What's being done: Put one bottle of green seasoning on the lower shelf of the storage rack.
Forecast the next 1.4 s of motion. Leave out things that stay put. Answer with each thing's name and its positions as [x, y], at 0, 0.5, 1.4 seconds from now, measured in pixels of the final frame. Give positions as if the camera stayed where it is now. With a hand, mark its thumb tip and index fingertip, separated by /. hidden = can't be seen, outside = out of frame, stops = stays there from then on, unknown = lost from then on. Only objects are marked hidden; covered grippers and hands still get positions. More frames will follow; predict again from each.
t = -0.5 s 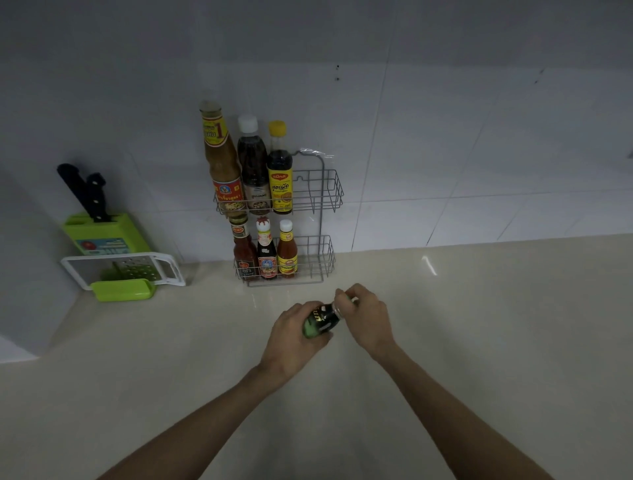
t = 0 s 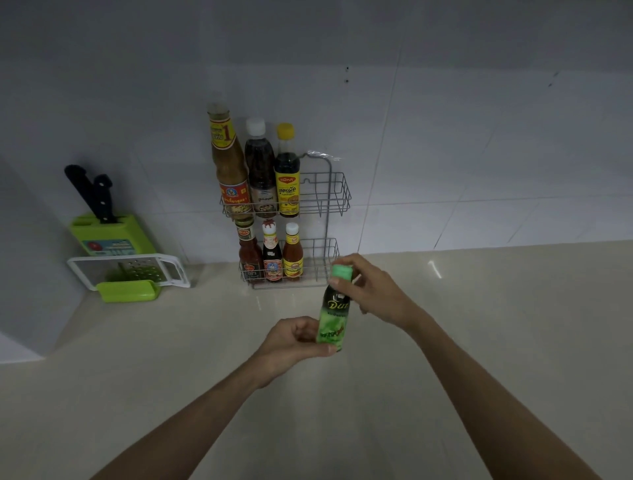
small green-capped seasoning bottle: [335, 308] [325, 252] [311, 257]
left hand: [335, 350]/[331, 336] [310, 281]/[295, 252] [297, 283]/[287, 257]
right hand: [331, 278]/[333, 271] [317, 259]/[323, 245] [316, 268]/[318, 247]

